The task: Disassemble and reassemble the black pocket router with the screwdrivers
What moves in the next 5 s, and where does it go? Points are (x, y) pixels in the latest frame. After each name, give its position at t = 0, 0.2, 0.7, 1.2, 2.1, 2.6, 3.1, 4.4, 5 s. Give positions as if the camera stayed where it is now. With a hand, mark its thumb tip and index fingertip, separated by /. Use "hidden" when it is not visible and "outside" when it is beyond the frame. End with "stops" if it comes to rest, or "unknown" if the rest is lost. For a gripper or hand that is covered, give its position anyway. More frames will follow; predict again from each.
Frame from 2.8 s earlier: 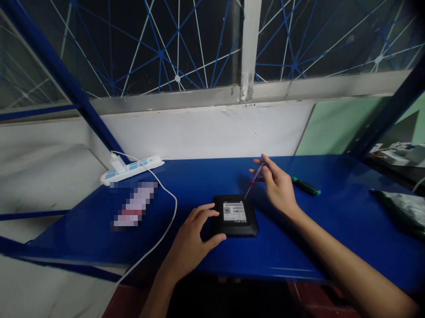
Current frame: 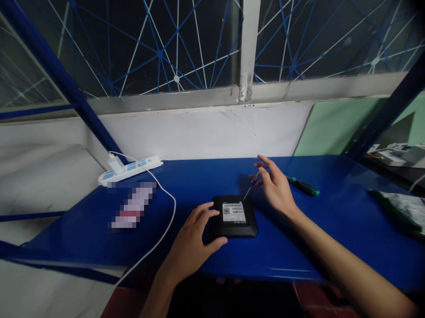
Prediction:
screwdriver with clear purple and red handle: (252, 183) (253, 183) (256, 185) (251, 194) stops
left hand: (220, 236)/(220, 214) (222, 236)/(220, 215) (224, 234)/(219, 204) (223, 229)/(218, 210) stops
right hand: (260, 168)/(258, 156) (260, 170)/(261, 153) (257, 169)/(257, 159) (250, 176)/(248, 167) (255, 173)/(247, 170) (252, 176)/(246, 171) (248, 179)/(246, 168) (248, 178)/(245, 169) (248, 180)/(243, 166)

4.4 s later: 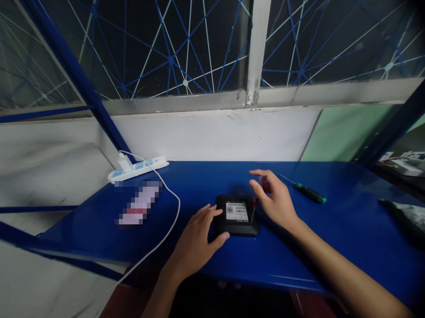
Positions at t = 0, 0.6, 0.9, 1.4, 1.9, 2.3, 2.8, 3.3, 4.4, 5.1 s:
screwdriver with clear purple and red handle: (256, 200) (254, 199) (252, 195) (241, 202) (242, 201) (245, 201) (242, 200) (241, 199) (242, 200) (253, 189)
left hand: (224, 233)/(222, 212) (223, 233)/(222, 212) (224, 239)/(227, 215) (227, 241)/(231, 216) (227, 240)/(231, 216) (232, 241)/(231, 214) (229, 236)/(230, 213) stops
right hand: (252, 182)/(249, 173) (252, 183)/(247, 169) (254, 182)/(255, 166) (243, 191)/(242, 175) (248, 186)/(243, 174) (244, 186)/(244, 175) (249, 184)/(246, 169) (248, 185)/(246, 169) (250, 182)/(245, 171) (256, 175)/(259, 162)

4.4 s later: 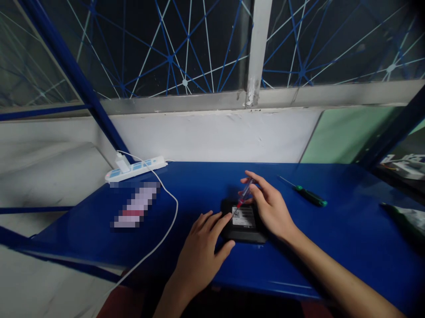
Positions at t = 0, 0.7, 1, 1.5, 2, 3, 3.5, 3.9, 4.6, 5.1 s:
screwdriver with clear purple and red handle: (241, 202) (252, 191) (265, 185) (263, 187) stops
right hand: (250, 184)/(244, 172) (256, 177)/(259, 164) (268, 170)/(273, 159) (264, 173)/(266, 161) (264, 172)/(265, 163) (265, 172)/(265, 162) (260, 175)/(264, 161) (261, 174)/(262, 163) (259, 175)/(262, 163) (263, 174)/(263, 161)

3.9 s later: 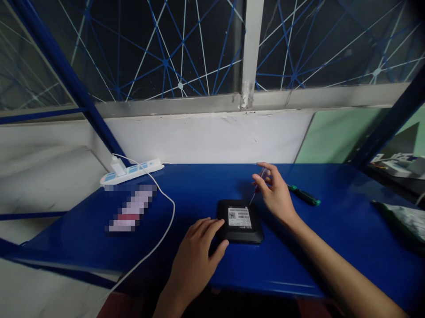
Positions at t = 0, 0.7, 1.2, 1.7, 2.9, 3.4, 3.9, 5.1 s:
screwdriver with clear purple and red handle: (257, 187) (257, 187) (256, 187) (257, 187) (252, 205) stops
right hand: (256, 176)/(257, 165) (254, 176)/(257, 165) (258, 176)/(258, 163) (260, 175)/(260, 161) (248, 182)/(246, 177) (250, 181)/(247, 178) (249, 180)/(250, 181) (254, 177)/(250, 180)

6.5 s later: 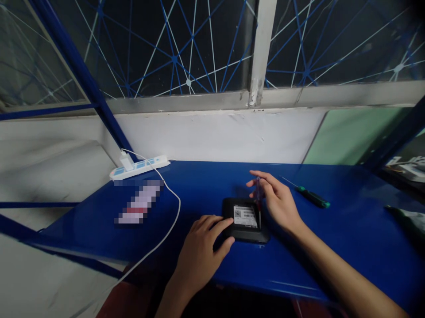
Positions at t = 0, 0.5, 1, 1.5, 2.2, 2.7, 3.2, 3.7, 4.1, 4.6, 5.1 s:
screwdriver with clear purple and red handle: (259, 202) (253, 195) (242, 203) stops
right hand: (258, 179)/(249, 173) (256, 178)/(258, 168) (245, 189)/(247, 178) (252, 183)/(248, 176) (250, 185)/(244, 176) (245, 190)/(244, 180) (248, 188)/(245, 180) (247, 186)/(244, 179) (246, 189)/(246, 182) (247, 188)/(244, 179) (248, 188)/(245, 174)

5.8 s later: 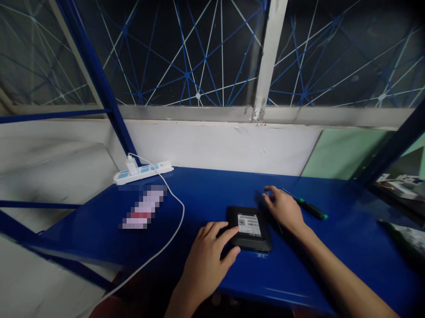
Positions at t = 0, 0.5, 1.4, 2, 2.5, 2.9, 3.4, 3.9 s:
black pocket router: (249, 229) (249, 229) (240, 225) stops
screwdriver with green and black handle: (308, 206) (311, 198) (318, 182) (290, 202) (293, 204) (295, 205) (296, 212) (310, 236)
left hand: (234, 246)/(240, 230) (234, 245)/(240, 231) (229, 242)/(231, 228) stops
right hand: (265, 194)/(265, 190) (295, 195)/(298, 198) (327, 181)/(333, 175) (300, 195)/(301, 187) (303, 199)/(305, 190) (303, 200)/(305, 191) (300, 213)/(304, 198) (322, 239)/(330, 226)

